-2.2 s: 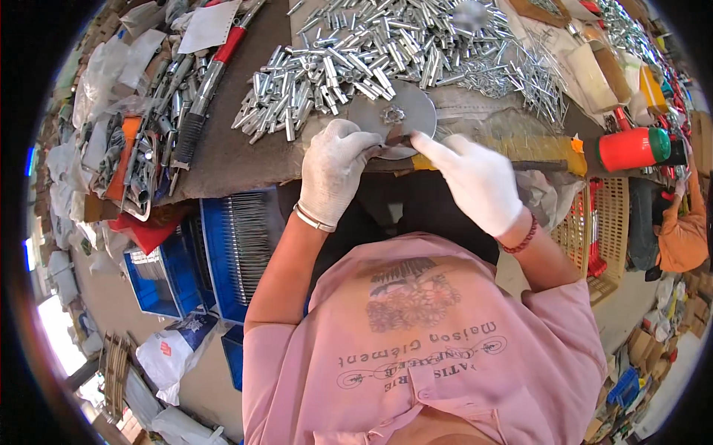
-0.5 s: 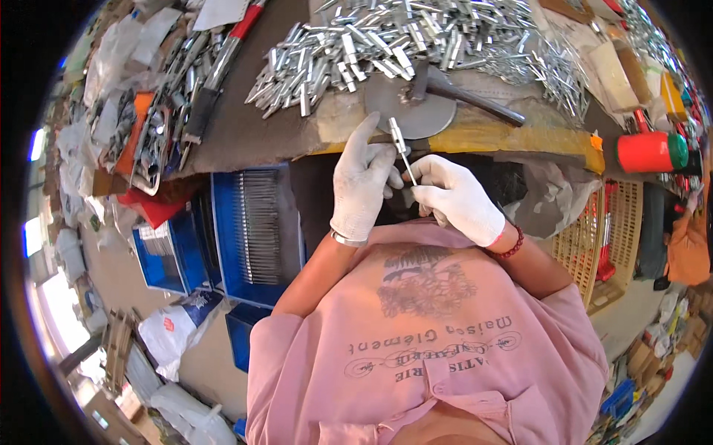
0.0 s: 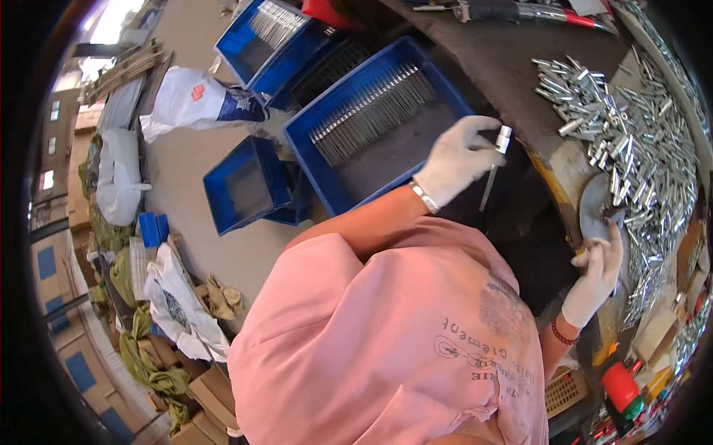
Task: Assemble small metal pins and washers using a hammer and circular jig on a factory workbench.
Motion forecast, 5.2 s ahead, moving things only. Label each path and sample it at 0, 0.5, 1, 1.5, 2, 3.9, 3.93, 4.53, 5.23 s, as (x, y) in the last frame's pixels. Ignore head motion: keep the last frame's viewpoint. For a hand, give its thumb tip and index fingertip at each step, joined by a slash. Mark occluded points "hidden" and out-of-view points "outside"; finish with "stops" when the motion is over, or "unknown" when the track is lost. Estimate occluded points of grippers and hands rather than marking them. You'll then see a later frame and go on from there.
assembled metal rod with socket end: (496, 165) (420, 86) (406, 78) hidden hidden hidden hidden hidden hidden
silver metal socket shaft: hidden hidden hidden hidden hidden (575, 193) (579, 194) (582, 194) (614, 214)
thin metal pin: hidden hidden hidden hidden hidden hidden hidden (648, 289) (629, 251)
left hand: (500, 163)/(494, 129) (420, 91)/(414, 83) (404, 72)/(396, 69) (517, 73)/(518, 64) (551, 106)/(546, 74) (571, 192)/(577, 187) (574, 192)/(579, 187) (580, 194)/(586, 189) (599, 215)/(608, 213)
right hand: (599, 246)/(611, 221) (602, 251)/(612, 233) (596, 250)/(604, 231) (587, 248)/(592, 231) (616, 278)/(622, 274) (650, 268)/(649, 262) (651, 271)/(652, 263) (651, 303)/(655, 293) (632, 264)/(633, 251)

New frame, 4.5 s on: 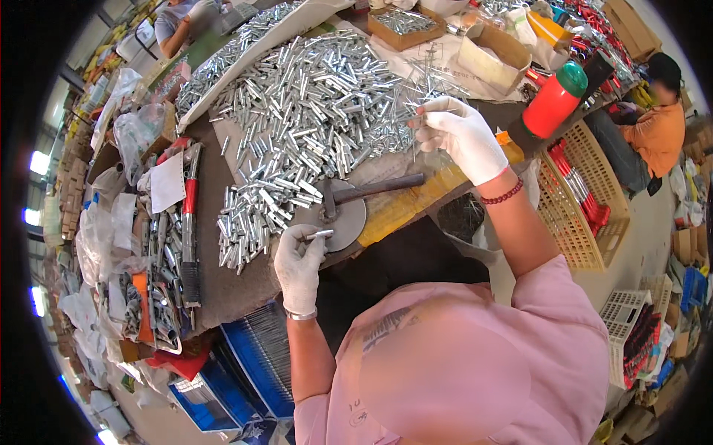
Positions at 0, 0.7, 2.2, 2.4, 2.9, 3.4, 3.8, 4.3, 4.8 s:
silver metal socket shaft: (319, 235) (328, 205) hidden hidden hidden hidden hidden hidden hidden
thin metal pin: (414, 125) (347, 203) (407, 250) (402, 256) (393, 250) (382, 252) hidden hidden hidden
left hand: (318, 237)/(315, 230) (329, 227)/(328, 212) (350, 247)/(352, 248) (350, 250)/(351, 247) (346, 255)/(348, 249) (312, 236)/(309, 216) (322, 233)/(303, 211) (331, 217)/(314, 199) (339, 211)/(328, 190)
right hand: (431, 114)/(420, 109) (362, 195)/(350, 192) (358, 245)/(352, 245) (364, 248)/(357, 248) (367, 228)/(352, 246) (350, 201)/(326, 213) (326, 221)/(315, 211) (324, 213)/(312, 175) (344, 217)/(325, 173)

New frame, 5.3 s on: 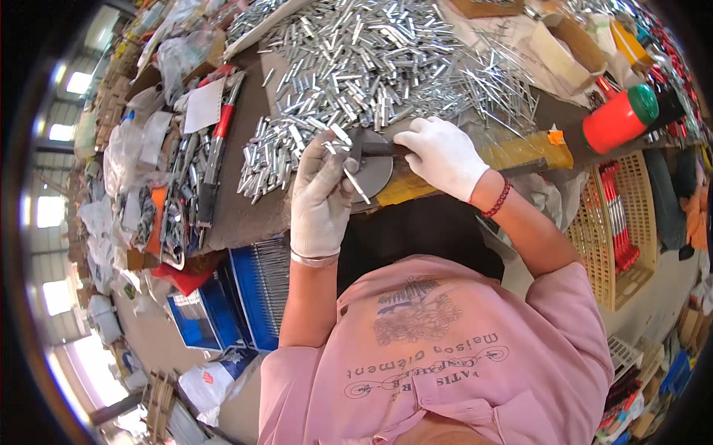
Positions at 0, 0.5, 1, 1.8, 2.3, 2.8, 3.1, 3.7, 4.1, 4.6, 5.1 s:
small dark-handled hammer: (384, 149) (373, 133) (382, 123) (405, 129) (379, 127) (414, 138) (405, 143) (398, 145) (404, 145) (392, 142) (393, 139)
silver metal socket shaft: (348, 176) (356, 172) (366, 173) (344, 192) (350, 174) (354, 160) stops
thin metal pin: hidden hidden hidden (375, 154) hidden hidden hidden (388, 163) hidden hidden hidden
left hand: (333, 157)/(331, 131) (335, 155)/(338, 138) (350, 158)/(343, 135) (346, 160)/(354, 133) (382, 165)/(382, 146) (350, 130)/(353, 124) (359, 138)/(356, 131) (359, 144)/(357, 133) (352, 136)/(354, 126) (355, 137)/(356, 130) (348, 140)/(350, 132)
right hand: (412, 155)/(404, 142) (421, 158)/(390, 124) (420, 157)/(386, 130) (411, 164)/(404, 157) (393, 150)/(400, 132) (441, 165)/(423, 127) (434, 170)/(413, 137) (426, 168)/(405, 139) (430, 167)/(411, 138) (424, 166)/(402, 139) (424, 167)/(401, 140)

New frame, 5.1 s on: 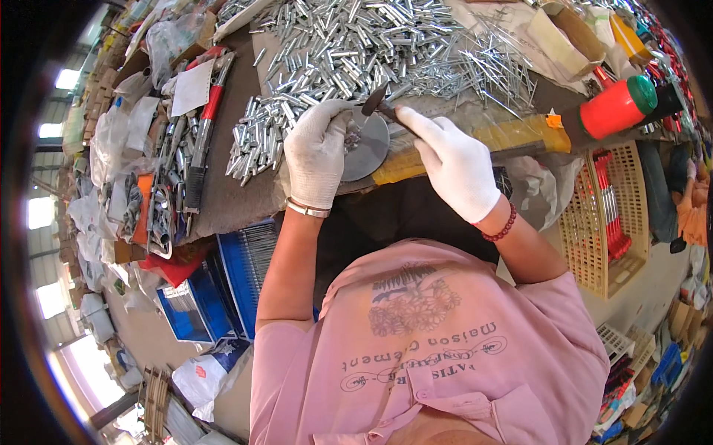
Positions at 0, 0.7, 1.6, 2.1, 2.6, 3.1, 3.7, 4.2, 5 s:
small dark-handled hammer: (392, 115) (411, 120) (449, 121) (449, 121) (449, 121) (449, 121) (435, 113) (425, 122) (425, 122)
silver metal socket shaft: (351, 138) hidden hidden (333, 154) (346, 164) (347, 165) (345, 169) (340, 167) (347, 165)
left hand: (344, 116)/(346, 108) (320, 127)/(322, 121) (313, 178)/(319, 169) (317, 166)/(313, 154) (345, 167)/(340, 162) (340, 169)/(338, 162) (341, 176)/(338, 166) (334, 177)/(335, 167) (338, 173)/(345, 167)
right hand: (423, 145)/(400, 116) (432, 152)/(420, 121) (348, 183)/(342, 176) (389, 159)/(388, 158) (384, 152)/(385, 152) (379, 156)/(379, 155) (453, 125)/(453, 112) (441, 94)/(445, 91) (393, 128)/(394, 124)

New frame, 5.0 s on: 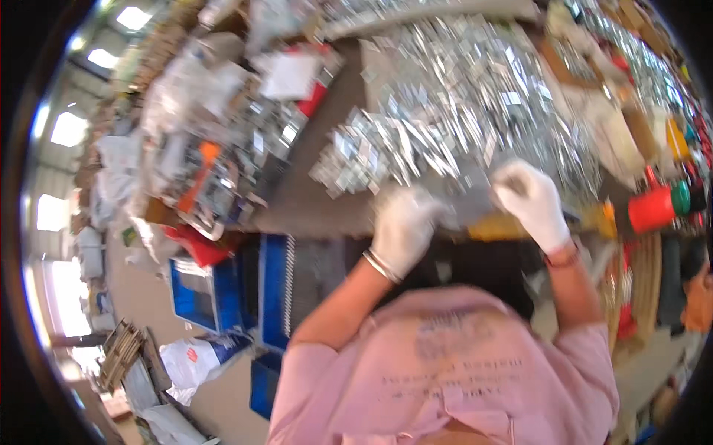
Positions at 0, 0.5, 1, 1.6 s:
right hand: (497, 192)/(498, 188) (463, 212)/(464, 207) (468, 220)/(462, 212) (534, 199)/(533, 182)

